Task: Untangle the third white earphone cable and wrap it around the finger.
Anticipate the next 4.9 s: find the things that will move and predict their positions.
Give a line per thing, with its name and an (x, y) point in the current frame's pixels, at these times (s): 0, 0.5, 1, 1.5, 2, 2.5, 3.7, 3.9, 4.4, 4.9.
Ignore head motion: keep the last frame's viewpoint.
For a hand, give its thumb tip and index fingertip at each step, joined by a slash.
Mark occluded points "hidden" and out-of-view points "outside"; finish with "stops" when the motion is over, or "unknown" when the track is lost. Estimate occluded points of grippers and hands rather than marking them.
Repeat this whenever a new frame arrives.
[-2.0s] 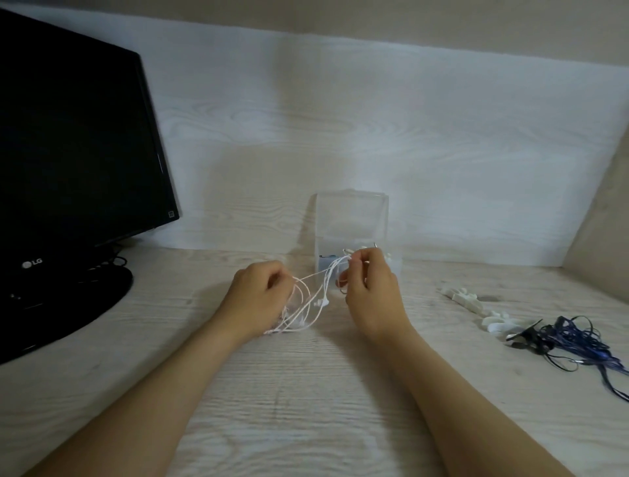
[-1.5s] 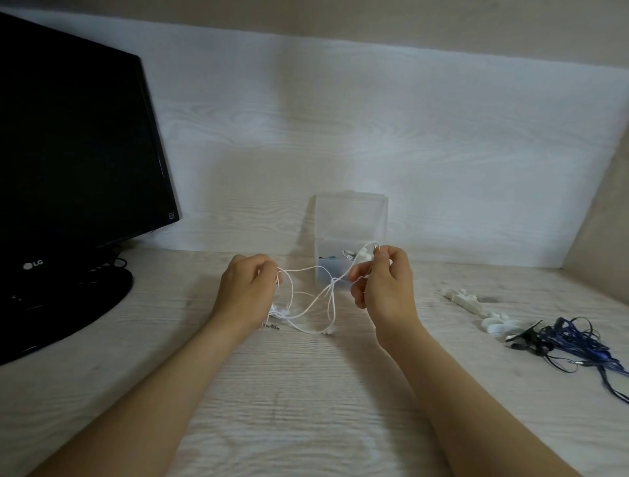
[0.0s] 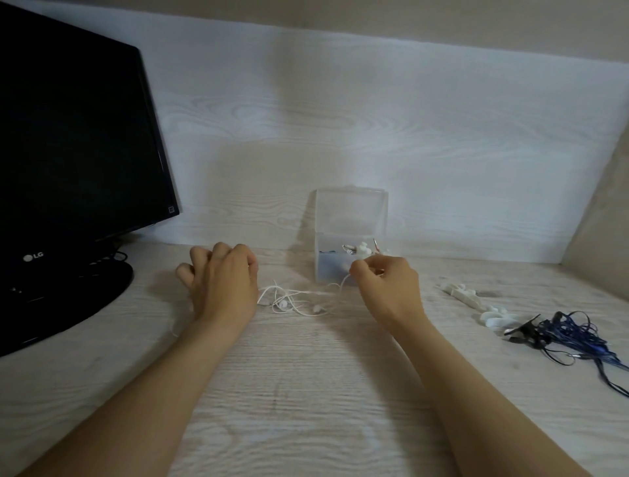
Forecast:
white wired earphones: (305, 299) (319, 308) (320, 297) (310, 279) (317, 278) (321, 289) (321, 301) (321, 303) (324, 292) (319, 269)
left hand: (245, 265)/(253, 266) (307, 305)/(315, 307) (300, 273)/(307, 280) (286, 254)/(287, 251) (260, 277)/(274, 275) (252, 274)/(270, 261) (291, 277)/(276, 297) (282, 274)/(270, 299) (292, 251)/(281, 289) (292, 275)/(314, 254)
right hand: (359, 266)/(357, 283) (375, 258)/(379, 245) (356, 266)/(343, 258) (335, 274)/(333, 276) (396, 237)/(379, 249) (402, 236)/(400, 249) (447, 260)/(433, 257) (433, 253)/(413, 246) (356, 277)/(338, 269) (334, 262)/(325, 266)

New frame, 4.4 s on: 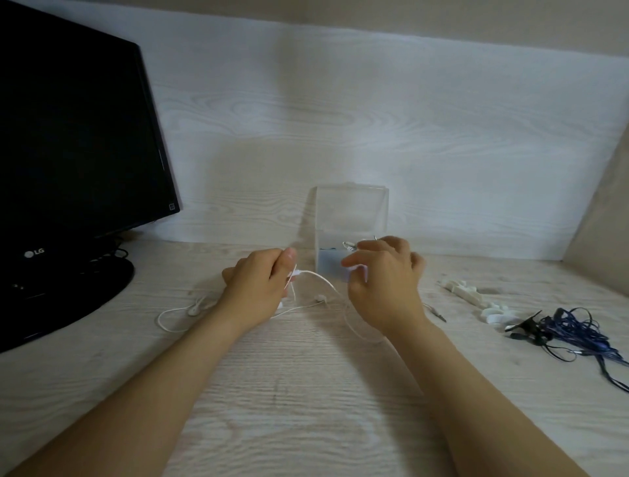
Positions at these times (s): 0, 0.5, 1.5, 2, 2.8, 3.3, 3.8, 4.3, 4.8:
white wired earphones: (324, 288) (319, 265) (332, 257) (332, 284) (329, 280) (325, 287) (327, 282) stops
white wired earphones: (191, 312) (191, 312) (265, 302) (271, 322) (269, 332) (264, 336) (270, 339) (265, 342) (265, 344)
left hand: (292, 247)/(281, 285) (292, 271)/(315, 250) (285, 254)/(283, 232) (302, 268)/(299, 243) (319, 274)/(317, 237) (308, 263)/(309, 239) (306, 270)/(313, 250) (315, 274)/(317, 266) (309, 279)/(313, 265)
right hand: (356, 273)/(339, 266) (334, 258)/(325, 262) (401, 240)/(387, 239) (326, 272)/(323, 260) (333, 253)/(324, 260) (321, 274)/(315, 293) (321, 278)/(324, 283) (323, 273)/(316, 273) (325, 265)/(323, 287)

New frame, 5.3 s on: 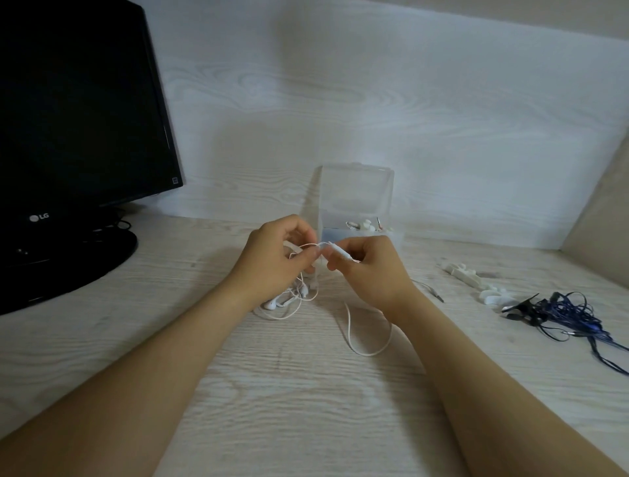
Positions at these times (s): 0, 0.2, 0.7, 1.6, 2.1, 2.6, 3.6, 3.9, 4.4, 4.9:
white wired earphones: (330, 254) (331, 257) (327, 257) (351, 254) (356, 241) (370, 254) (365, 259) (350, 273) (342, 277) (337, 255)
white wired earphones: (284, 298) (285, 301) (281, 304) (284, 301) (292, 283) (306, 290) (302, 292) (311, 283) (288, 273) (284, 274)
left hand: (317, 250)/(314, 245) (317, 251)/(321, 248) (319, 251)/(320, 251) (337, 268)/(300, 220) (299, 251)/(313, 235) (312, 254)/(336, 249) (292, 260)/(326, 254) (323, 243)/(317, 273) (270, 247)/(283, 240) (267, 267)/(281, 209)
right hand: (327, 244)/(330, 267) (333, 242)/(333, 272) (321, 258)/(313, 251) (350, 230)/(336, 234) (377, 228)/(365, 219) (389, 228)/(384, 223) (396, 226)/(395, 224) (373, 238)/(366, 240) (348, 274)/(341, 255) (341, 238)/(344, 255)

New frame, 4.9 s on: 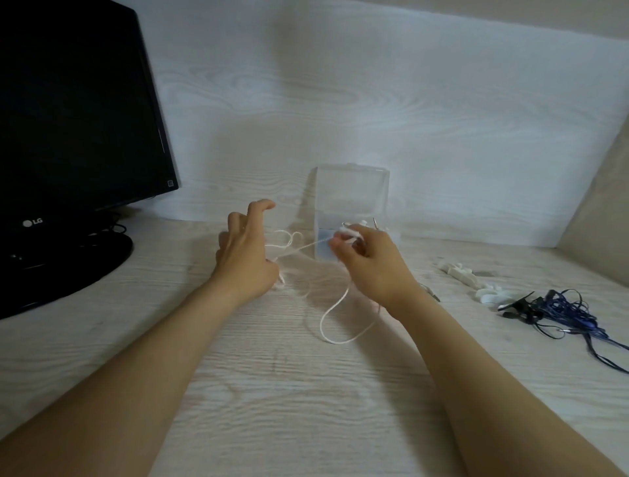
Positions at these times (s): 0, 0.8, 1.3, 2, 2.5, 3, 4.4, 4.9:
white wired earphones: (332, 256) (344, 254) (350, 256) (337, 250) (322, 259) (342, 230) (322, 246) (309, 242)
white wired earphones: (279, 275) (309, 305) (296, 297) stops
left hand: (263, 269)/(277, 211) (345, 270)/(341, 228) (307, 245)/(320, 252) (315, 210)/(326, 264) (312, 223)/(318, 246) (318, 222)/(318, 249) (314, 247)/(331, 259) (310, 239)/(321, 226)
right hand: (336, 239)/(339, 256) (347, 247)/(331, 222) (377, 230)/(356, 233) (388, 221)/(395, 215) (352, 251)/(351, 199) (360, 216)/(346, 220) (349, 235)/(344, 246) (316, 263)/(327, 284)

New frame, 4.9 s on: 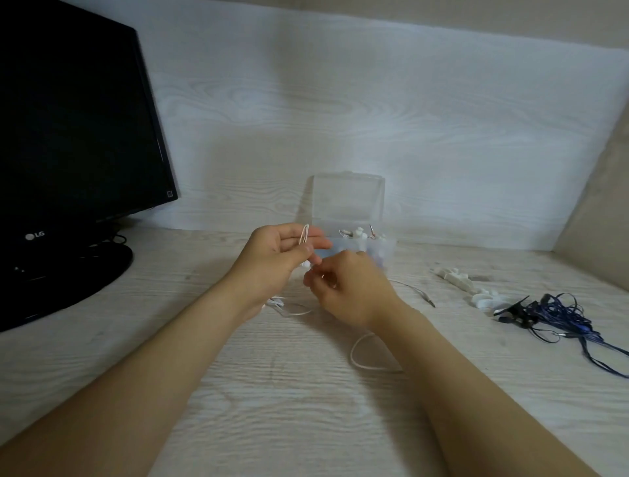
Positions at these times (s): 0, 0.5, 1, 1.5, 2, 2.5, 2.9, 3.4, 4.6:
white wired earphones: (306, 251) (308, 252) (315, 254) (300, 246) (320, 254) (307, 248) (318, 261) (309, 243) (302, 251)
left hand: (306, 247)/(317, 235) (292, 269)/(321, 249) (303, 273)/(327, 263) (290, 257)/(309, 235) (298, 275)/(328, 267) (296, 260)/(317, 237) (296, 275)/(327, 274) (310, 255)/(324, 231) (294, 257)/(313, 236)
right hand: (312, 271)/(324, 292) (319, 264)/(318, 278) (332, 237)/(329, 241) (308, 277)/(323, 299) (361, 235)/(349, 242) (310, 275)/(323, 298) (343, 245)/(335, 257) (317, 264)/(326, 288) (309, 281)/(313, 294)

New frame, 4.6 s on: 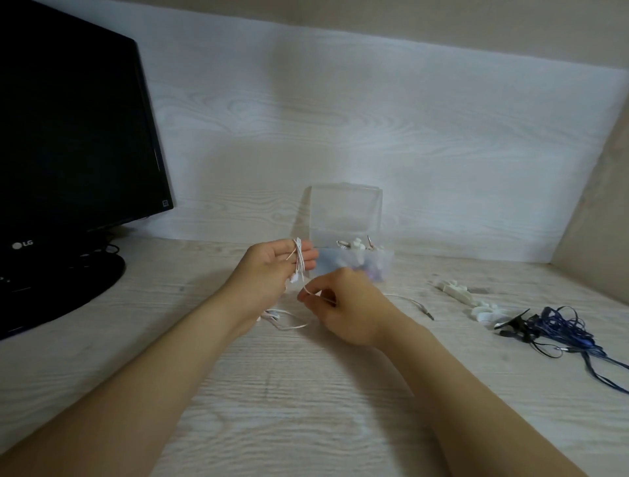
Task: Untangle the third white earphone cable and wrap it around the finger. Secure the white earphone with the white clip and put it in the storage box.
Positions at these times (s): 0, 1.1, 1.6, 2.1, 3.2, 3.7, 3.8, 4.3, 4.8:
white wired earphones: (299, 262) (306, 269) (319, 277) (316, 274) (318, 269) (302, 275) (303, 273) (306, 270) (317, 265)
left hand: (291, 268)/(311, 247) (303, 248)/(320, 252) (315, 275)/(330, 287) (313, 250)/(334, 261) (325, 287)/(345, 274) (294, 249)/(304, 276) (291, 240)/(303, 276) (312, 248)/(313, 271) (305, 255)/(325, 263)
right hand: (306, 293)/(310, 307) (312, 289)/(319, 308) (339, 241)/(336, 272) (341, 274)/(341, 291) (326, 258)/(322, 248) (310, 278)/(307, 272) (309, 276)/(308, 274) (311, 264)/(312, 266) (325, 262)/(322, 263)

